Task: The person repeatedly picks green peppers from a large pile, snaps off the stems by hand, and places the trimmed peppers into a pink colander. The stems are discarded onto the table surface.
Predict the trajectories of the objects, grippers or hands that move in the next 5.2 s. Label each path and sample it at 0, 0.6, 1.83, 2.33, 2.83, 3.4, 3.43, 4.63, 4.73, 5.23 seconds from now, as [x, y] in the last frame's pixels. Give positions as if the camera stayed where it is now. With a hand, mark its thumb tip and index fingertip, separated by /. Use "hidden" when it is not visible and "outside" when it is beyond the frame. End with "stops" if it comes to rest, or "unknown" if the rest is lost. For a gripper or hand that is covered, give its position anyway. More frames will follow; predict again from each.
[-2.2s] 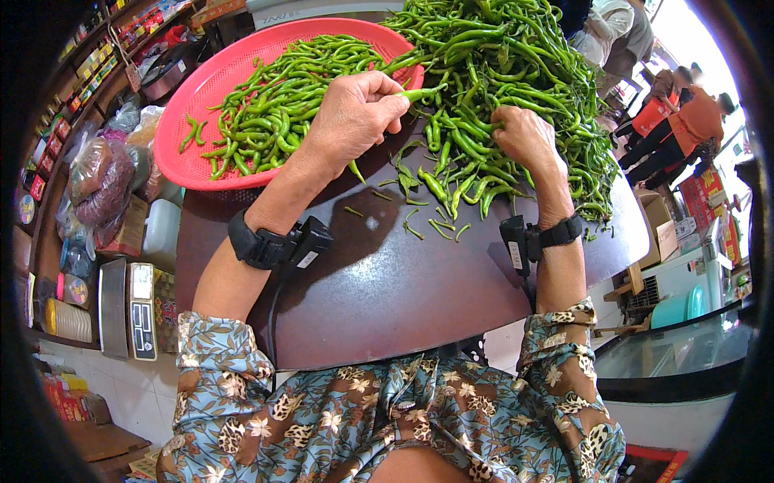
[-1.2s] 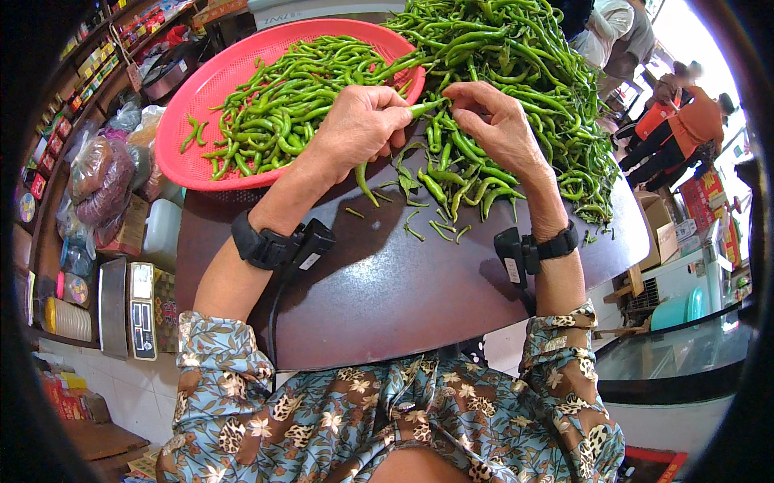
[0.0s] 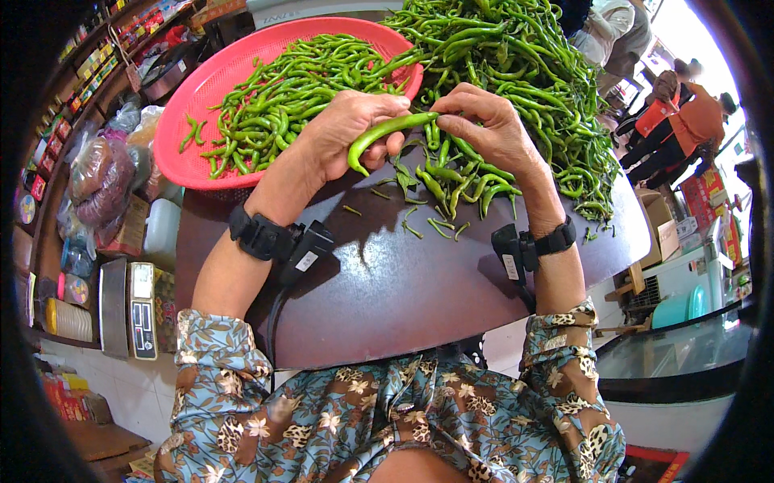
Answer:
long curved green pepper: [382, 129] [378, 129] [385, 120] [384, 121] [381, 130] [387, 131] [387, 131] [392, 131] [394, 126] [398, 119]
left hand: [403, 101]/[409, 119] [403, 106]/[408, 119] [403, 101]/[404, 118] [404, 106]/[404, 119] [410, 117]/[405, 132] [410, 114]/[407, 132] [410, 114]/[408, 132] [421, 132]/[420, 135] [423, 131]/[423, 130] [419, 124]/[422, 120]
right hand: [442, 122]/[436, 112] [440, 124]/[435, 119] [450, 114]/[442, 114] [450, 117]/[441, 121] [444, 126]/[437, 132] [447, 120]/[441, 119] [446, 120]/[440, 121] [456, 120]/[452, 139] [459, 117]/[454, 135] [461, 116]/[457, 135]

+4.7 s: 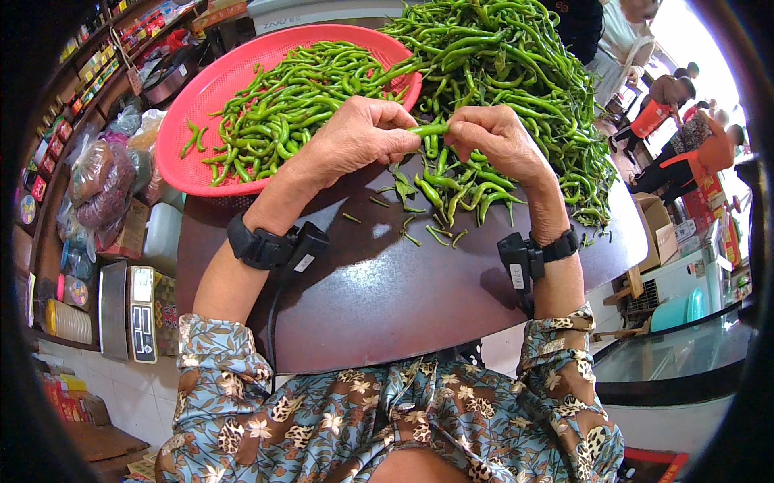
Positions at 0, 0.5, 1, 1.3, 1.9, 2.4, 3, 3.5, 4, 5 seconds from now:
long curved green pepper: [392, 135] [395, 128] [399, 128] [398, 128] [399, 140] [400, 139] [397, 142] [383, 164] [365, 150] hidden
left hand: [419, 140]/[419, 139] [416, 133]/[418, 129] [419, 132]/[425, 129] [420, 132]/[424, 132] [435, 141]/[433, 141] [435, 128]/[439, 128] [429, 118]/[435, 123] [411, 102]/[423, 117] [383, 81]/[390, 92] [290, 41]/[283, 34]
right hand: [454, 126]/[449, 143] [456, 125]/[453, 143] [463, 121]/[459, 141] [462, 117]/[459, 140] [446, 130]/[443, 152] [450, 117]/[446, 141] [452, 109]/[443, 132] [467, 99]/[459, 128] [429, 141]/[416, 125] [445, 160]/[439, 154]

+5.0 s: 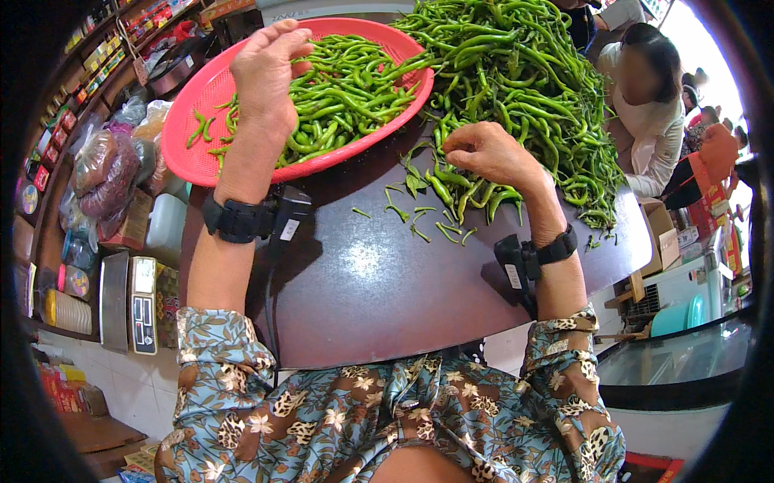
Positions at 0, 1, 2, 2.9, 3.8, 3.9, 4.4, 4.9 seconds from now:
short green pepper: [451, 178] [442, 120] [416, 112] [411, 148] stops
left hand: [301, 31]/[293, 23] [404, 87]/[409, 94] [404, 95]/[411, 108] [425, 123]/[427, 132] [425, 119]/[431, 130] [426, 122]/[429, 132] stops
right hand: [454, 156]/[448, 150] [446, 133]/[456, 129] [451, 113]/[444, 128] [444, 121]/[439, 100] [441, 129]/[437, 117] stops

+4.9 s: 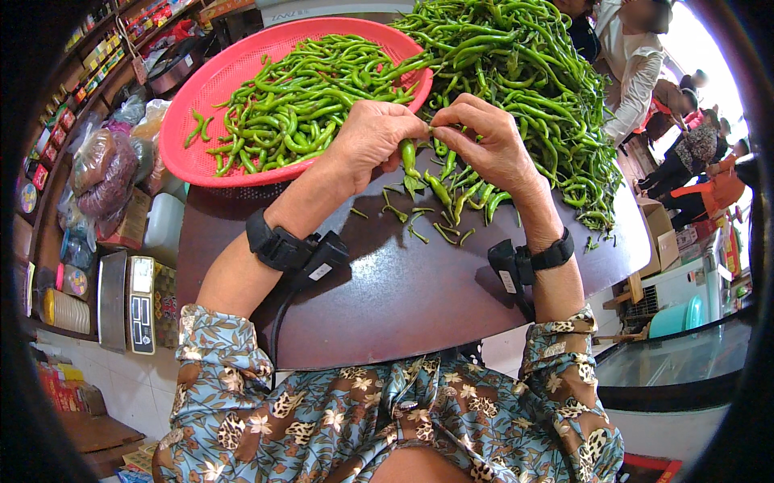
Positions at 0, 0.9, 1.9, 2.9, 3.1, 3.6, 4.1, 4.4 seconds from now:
short green pepper: [408, 151] [411, 142] [408, 128] [410, 121] [397, 107] hidden hidden hidden
left hand: [427, 129]/[425, 136] [429, 120]/[433, 130] [426, 130]/[425, 125] [429, 116]/[425, 113] [419, 97]/[416, 94] [359, 54]/[359, 55] [325, 31]/[307, 11] [356, 45]/[352, 36]
right hand: [441, 132]/[440, 124] [446, 128]/[442, 118] [445, 129]/[447, 125] [450, 125]/[454, 125] [450, 126]/[452, 129] [451, 122]/[458, 129] [447, 166]/[450, 161] [445, 187]/[454, 179]

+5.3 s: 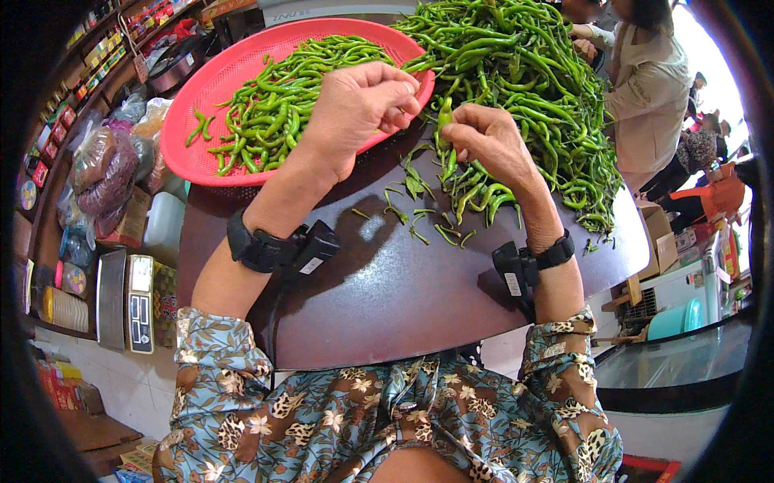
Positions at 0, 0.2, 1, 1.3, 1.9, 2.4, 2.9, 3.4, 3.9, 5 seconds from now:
plump light green pepper: [445, 121] [448, 114] [415, 99] [414, 96] [427, 107] [427, 111] [422, 120] [424, 120] [422, 124] [417, 127]
left hand: [410, 88]/[417, 89] [430, 117]/[429, 114] [429, 113]/[428, 105] [424, 102]/[424, 101] [413, 93]/[413, 103] [424, 102]/[426, 110] [421, 102]/[427, 119] [405, 85]/[415, 107] [436, 128]/[441, 125] [436, 138]/[436, 134]
right hand: [445, 133]/[450, 143] [452, 120]/[453, 134] [450, 114]/[444, 125] [439, 128]/[438, 129] [452, 116]/[445, 118] [453, 116]/[448, 121] [449, 119]/[445, 125] [458, 117]/[458, 138] [456, 116]/[454, 138] [449, 137]/[448, 151]

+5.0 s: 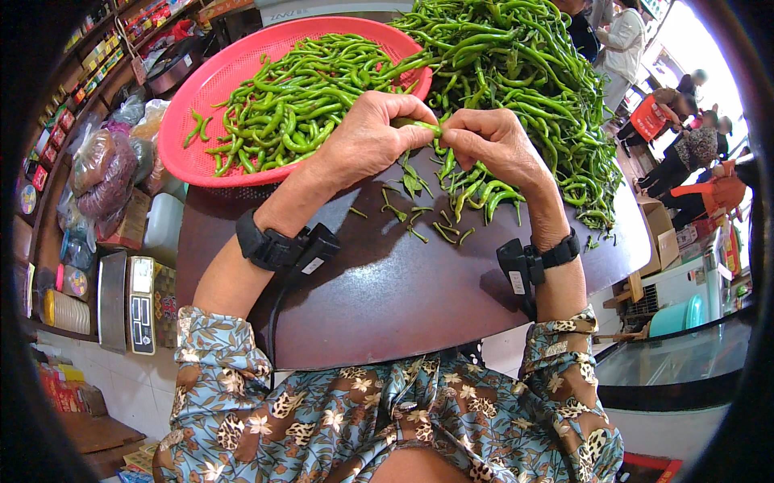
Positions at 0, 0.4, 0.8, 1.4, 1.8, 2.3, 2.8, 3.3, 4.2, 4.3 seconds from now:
plump light green pepper: [414, 124] [413, 123] [413, 124] [415, 124] [417, 123] [418, 114] [376, 70] [387, 81] [308, 40] hidden
left hand: [433, 136]/[434, 131] [431, 134]/[434, 128] [433, 135]/[434, 129] [431, 133]/[429, 124] [430, 132]/[428, 123] [437, 121]/[432, 109] [398, 66]/[400, 59] [410, 80]/[411, 74] [326, 38]/[319, 34] [319, 32]/[303, 24]
right hand: [447, 134]/[446, 148] [449, 132]/[451, 148] [449, 135]/[450, 149] [448, 134]/[449, 143] [448, 131]/[449, 140] [455, 114]/[449, 134] [453, 108]/[446, 132] [452, 110]/[446, 116] [459, 110]/[452, 114] [460, 110]/[453, 114]

